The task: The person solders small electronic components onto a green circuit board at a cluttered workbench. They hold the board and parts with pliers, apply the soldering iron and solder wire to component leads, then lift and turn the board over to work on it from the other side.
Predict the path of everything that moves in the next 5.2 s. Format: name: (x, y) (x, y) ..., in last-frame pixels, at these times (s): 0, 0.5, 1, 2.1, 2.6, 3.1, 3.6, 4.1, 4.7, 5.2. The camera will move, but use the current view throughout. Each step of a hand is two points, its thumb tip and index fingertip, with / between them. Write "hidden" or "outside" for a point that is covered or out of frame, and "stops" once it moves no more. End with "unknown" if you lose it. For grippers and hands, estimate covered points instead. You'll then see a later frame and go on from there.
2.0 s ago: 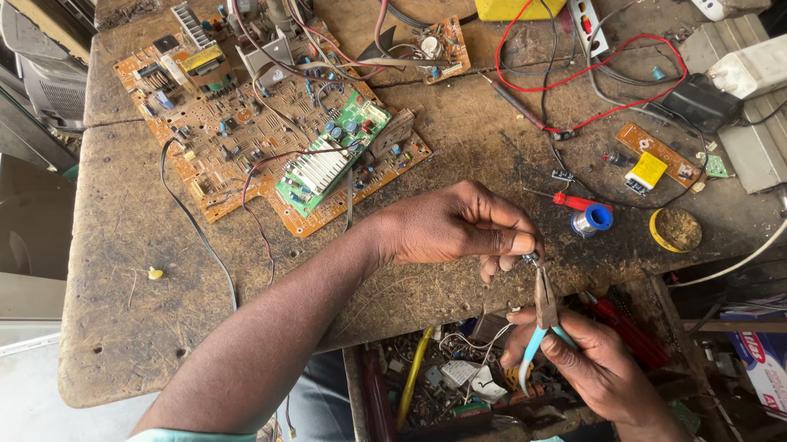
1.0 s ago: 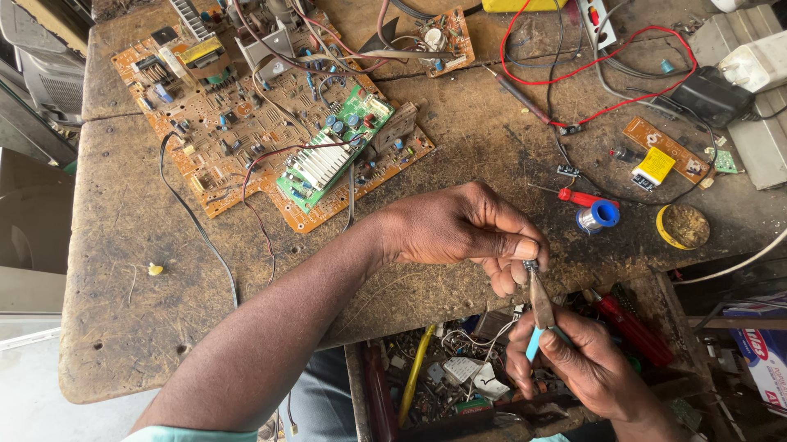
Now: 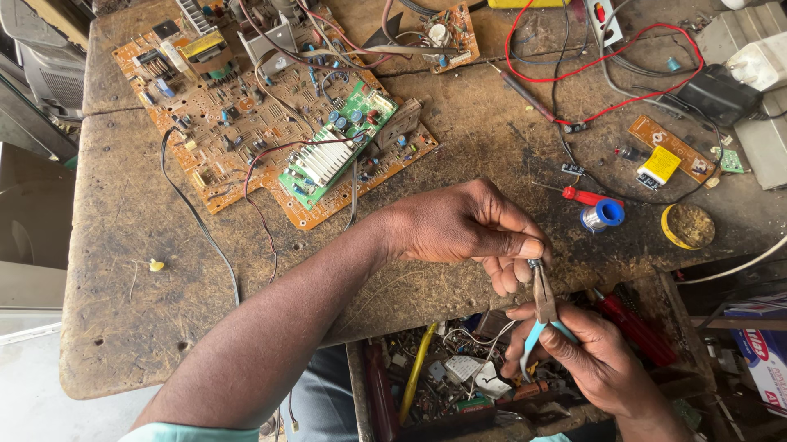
blue-handled needle-nose pliers: (546, 316) (547, 317) (555, 319) (547, 319) (548, 320) (547, 319) (549, 318) (548, 315) (551, 312) (551, 363)
small black capacitor: (534, 263) (533, 264) (543, 260) (542, 260) (540, 262) (538, 260) (537, 259) (533, 256) (534, 250) (523, 202)
left hand: (532, 250)/(546, 262) (533, 252)/(548, 262) (532, 251)/(553, 256) (528, 253)/(547, 253) (532, 254)/(552, 256) (530, 254)/(552, 256) (530, 253)/(553, 255) (529, 251)/(550, 252) (523, 246)/(545, 248) (520, 219)/(529, 196)
right hand: (548, 334)/(514, 315) (549, 335)/(520, 333) (557, 339)/(524, 320) (545, 340)/(515, 321) (551, 340)/(519, 322) (550, 336)/(518, 322) (554, 335)/(520, 324) (554, 332)/(524, 333) (558, 331)/(525, 314) (552, 379)/(539, 339)

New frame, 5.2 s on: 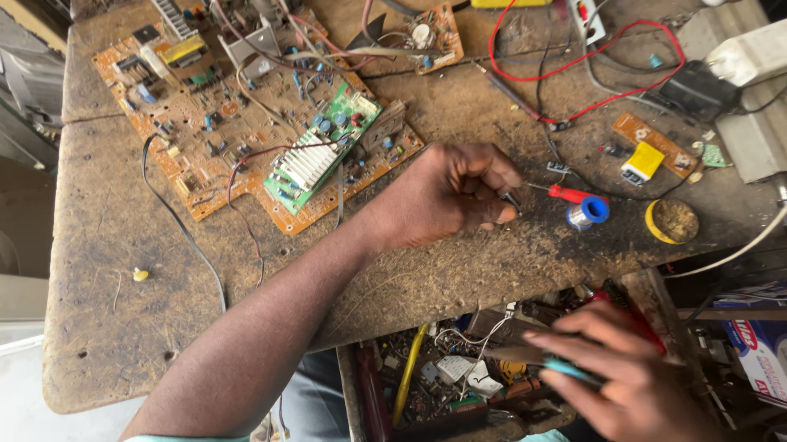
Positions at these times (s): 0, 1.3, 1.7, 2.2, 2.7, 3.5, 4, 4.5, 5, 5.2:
blue-handled needle-nose pliers: (544, 360) (501, 345) stops
small black capacitor: (512, 200) (519, 226) (518, 232) (514, 234) (568, 235) hidden hidden (614, 172) stops
small black capacitor: (557, 168) (557, 168) (557, 168) (557, 168) (557, 168) (557, 168) (549, 167) (519, 212) (523, 207) (525, 207)
left hand: (509, 218)/(517, 194) (508, 240)/(514, 222) (506, 244)/(512, 227) (501, 242)/(507, 229) (491, 229)/(492, 214) (484, 191)/(477, 175) (502, 208)/(501, 174) (492, 226)/(505, 211) (500, 220)/(515, 201) (505, 222)/(513, 203)
right hand: (545, 375)/(532, 336) (533, 235)/(541, 225) (532, 239)/(540, 230) (524, 240)/(531, 232) (573, 237)/(582, 225) (581, 182)/(587, 157) (555, 181)/(561, 162) (533, 233)/(554, 200) (644, 237)/(697, 229) (630, 248)/(692, 214)

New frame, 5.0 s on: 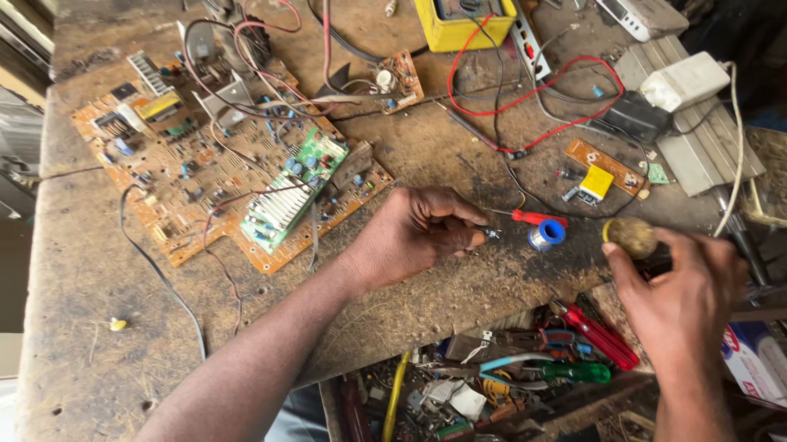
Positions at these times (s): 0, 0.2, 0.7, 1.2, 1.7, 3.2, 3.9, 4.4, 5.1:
small black capacitor: (489, 232) (490, 232) (488, 235) (484, 233) (476, 224) (465, 248) (470, 250) stops
round yellow flux tin: (630, 237) (620, 241) (511, 243) (498, 250) (615, 241) (630, 244) stops
soldering iron: hidden hidden hidden hidden hidden (698, 290) (605, 299) stops
left hand: (474, 243)/(487, 225) (478, 246)/(485, 227) (484, 252)/(487, 231) (481, 250)/(483, 229) (465, 242)/(469, 227) (468, 236)/(477, 230) (471, 240)/(482, 232) (473, 239)/(482, 231) (474, 235)/(483, 224)
right hand: (613, 251)/(660, 239) (599, 262)/(650, 227) (498, 266)/(532, 217) (487, 274)/(517, 227) (586, 257)/(640, 234) (691, 321)/(708, 292) (641, 325)/(646, 302) (630, 325)/(635, 300) (632, 321)/(638, 299)

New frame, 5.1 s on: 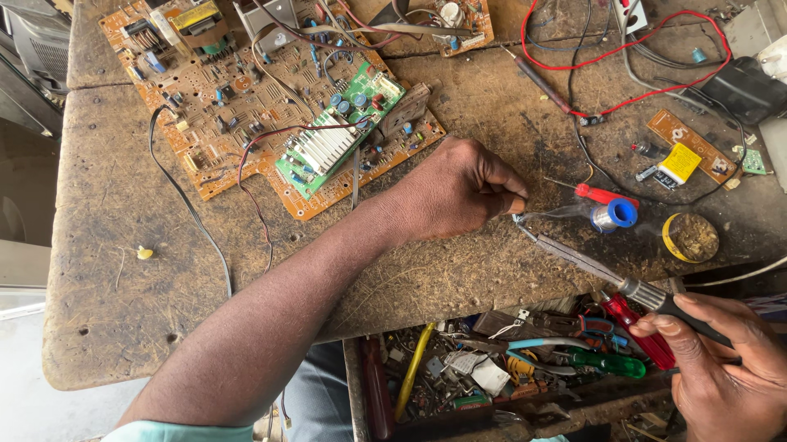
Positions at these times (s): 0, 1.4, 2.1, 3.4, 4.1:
soldering iron: (639, 291) (651, 291) stops
left hand: (516, 207)/(528, 196) (513, 212)/(533, 198) (520, 218)/(530, 205) (504, 213)/(531, 211) (499, 215)/(527, 216)
right hand: (670, 318)/(682, 297) (681, 314)/(686, 306) (678, 320)/(694, 314) (691, 327)/(705, 302) (682, 324)/(697, 305)

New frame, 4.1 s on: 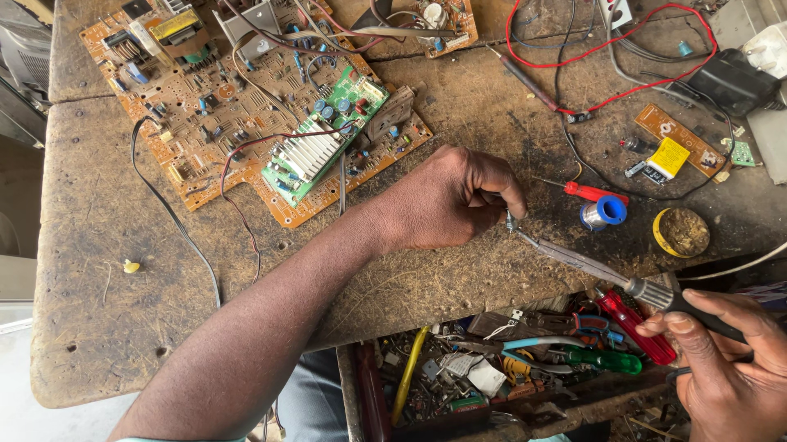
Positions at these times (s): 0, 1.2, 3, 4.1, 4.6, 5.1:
blue-handled needle-nose pliers: (505, 346) (505, 346) (505, 346) (529, 346) (586, 347) (556, 305)
small black capacitor: (510, 221) (511, 224) (511, 205) (522, 211) (523, 216) (530, 224)
left hand: (491, 214)/(519, 215) (496, 214)/(524, 215) (493, 208)/(511, 200) (512, 212)/(527, 205) (514, 216)/(529, 208) (517, 221)/(537, 217)
right hand: (678, 318)/(692, 298) (686, 330)/(701, 310) (721, 315)/(743, 291) (538, 361)/(531, 333) (588, 363)/(570, 317) (555, 322)/(529, 289)

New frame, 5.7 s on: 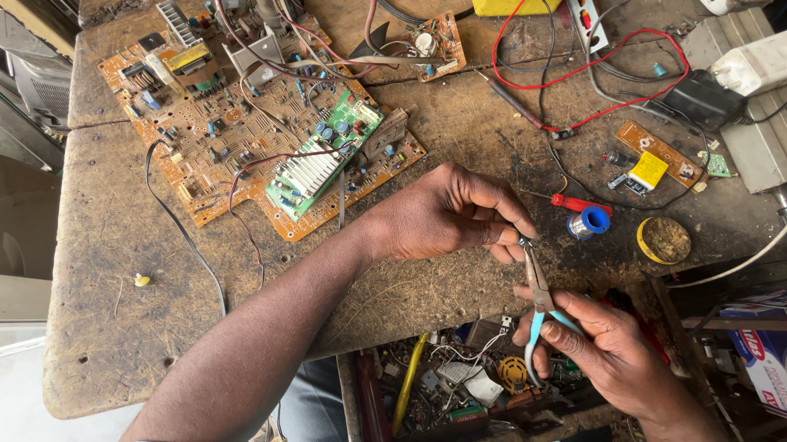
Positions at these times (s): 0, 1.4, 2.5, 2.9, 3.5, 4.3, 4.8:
blue-handled needle-nose pliers: (542, 306) (541, 311) (534, 313) (530, 311) (527, 313) (494, 376) (480, 352)
small black capacitor: (524, 242) (520, 253) (522, 258) (520, 263) (523, 265) (519, 241) (497, 222)
left hand: (511, 241)/(532, 236) (511, 247)/(528, 249) (506, 262)/(529, 253) (508, 262)/(529, 258) (510, 263)/(531, 258) (503, 237)/(513, 234) (483, 218)/(485, 216)
right hand: (547, 328)/(523, 294) (550, 327)/(518, 300) (541, 332)/(510, 297) (538, 330)/(498, 305) (538, 329)/(499, 299) (502, 393)/(496, 356) (492, 370)/(498, 336)

